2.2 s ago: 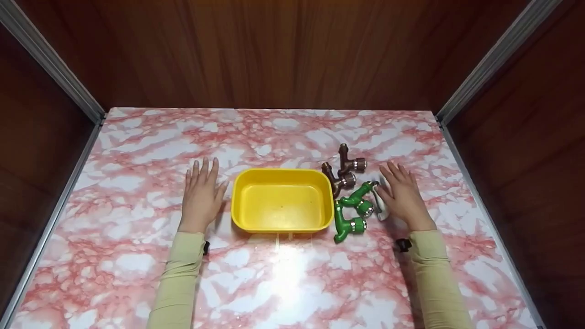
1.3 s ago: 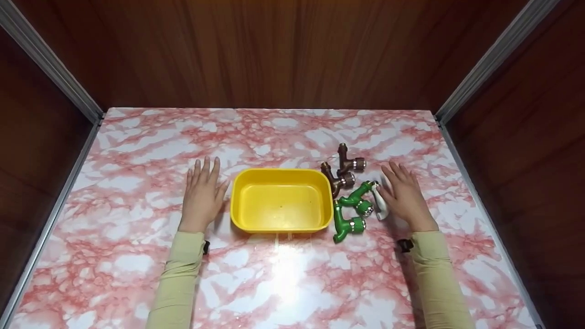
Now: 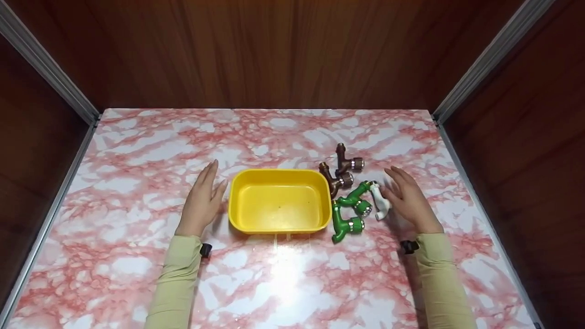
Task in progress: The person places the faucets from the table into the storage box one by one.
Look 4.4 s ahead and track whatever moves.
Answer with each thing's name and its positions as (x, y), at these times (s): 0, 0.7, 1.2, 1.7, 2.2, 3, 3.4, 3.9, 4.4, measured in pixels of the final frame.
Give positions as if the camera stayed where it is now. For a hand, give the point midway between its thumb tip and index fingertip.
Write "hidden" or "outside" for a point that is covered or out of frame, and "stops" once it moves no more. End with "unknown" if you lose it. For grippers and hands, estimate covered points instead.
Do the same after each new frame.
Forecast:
left hand: (226, 169) (228, 169) (231, 172) (235, 175) (241, 180) stops
right hand: (387, 176) (393, 178) (395, 181) (396, 186) (393, 193) (395, 195) stops

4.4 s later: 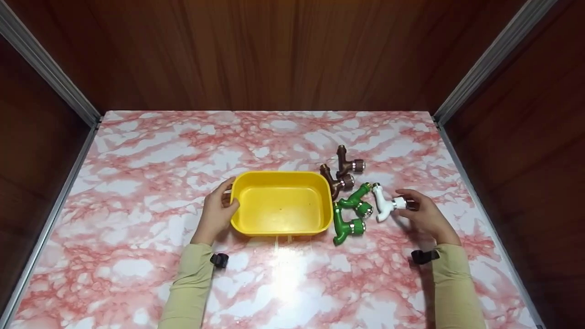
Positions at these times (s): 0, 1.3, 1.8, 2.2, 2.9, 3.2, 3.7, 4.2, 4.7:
white faucet: (385, 205) (386, 204) (388, 198) (383, 196) (368, 197) (361, 196) (346, 195) (335, 196) (323, 198)
right hand: (400, 198) (401, 199) (402, 194) (398, 192) (383, 193) (376, 191) (361, 190) (350, 190) (337, 192)

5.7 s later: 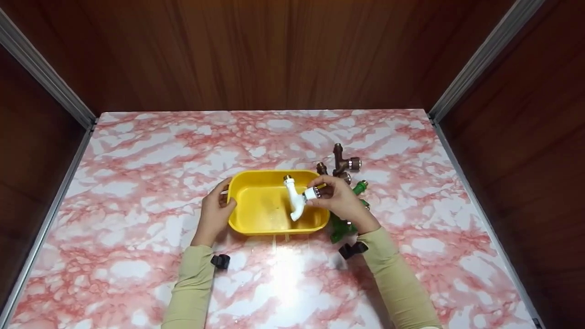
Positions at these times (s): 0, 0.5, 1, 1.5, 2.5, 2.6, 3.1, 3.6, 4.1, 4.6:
white faucet: (298, 199) (287, 203) (276, 205) (266, 206) (261, 212) stops
right hand: (312, 193) (300, 196) (289, 198) (277, 199) (272, 207) (272, 207) (272, 208) (271, 209) (272, 204) (275, 199)

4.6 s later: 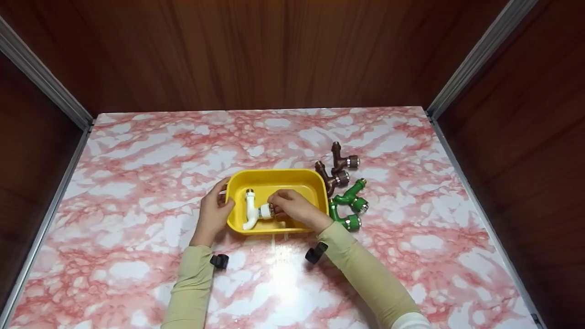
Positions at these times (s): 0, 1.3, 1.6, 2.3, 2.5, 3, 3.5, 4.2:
right hand: (273, 198) (279, 194) (284, 191) (295, 183) (297, 184) (308, 184) (320, 183) (337, 179)

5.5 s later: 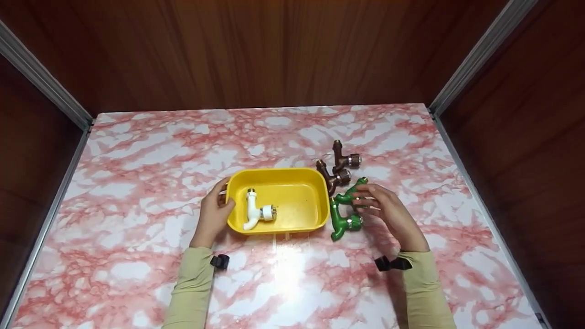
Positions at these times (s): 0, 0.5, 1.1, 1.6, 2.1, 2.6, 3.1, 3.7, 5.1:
right hand: (365, 185) (372, 190) (375, 200) (373, 204) (370, 206) (363, 211) (360, 216) (359, 215) (355, 215)

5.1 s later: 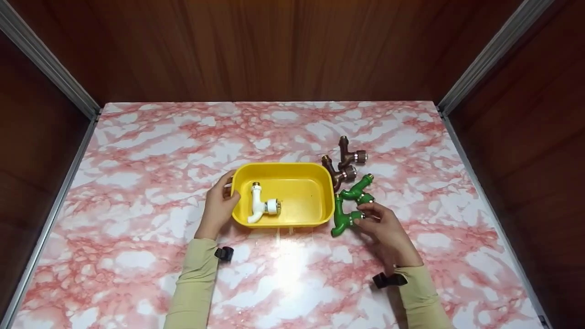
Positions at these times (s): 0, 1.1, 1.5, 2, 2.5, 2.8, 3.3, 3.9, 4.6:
green faucet: (344, 218) (351, 220) (357, 215) (351, 212) (341, 210) (335, 208) (329, 205) (323, 203) (313, 200)
right hand: (360, 212) (370, 214) (376, 210) (371, 206) (361, 203) (355, 201) (348, 198) (343, 196) (332, 193)

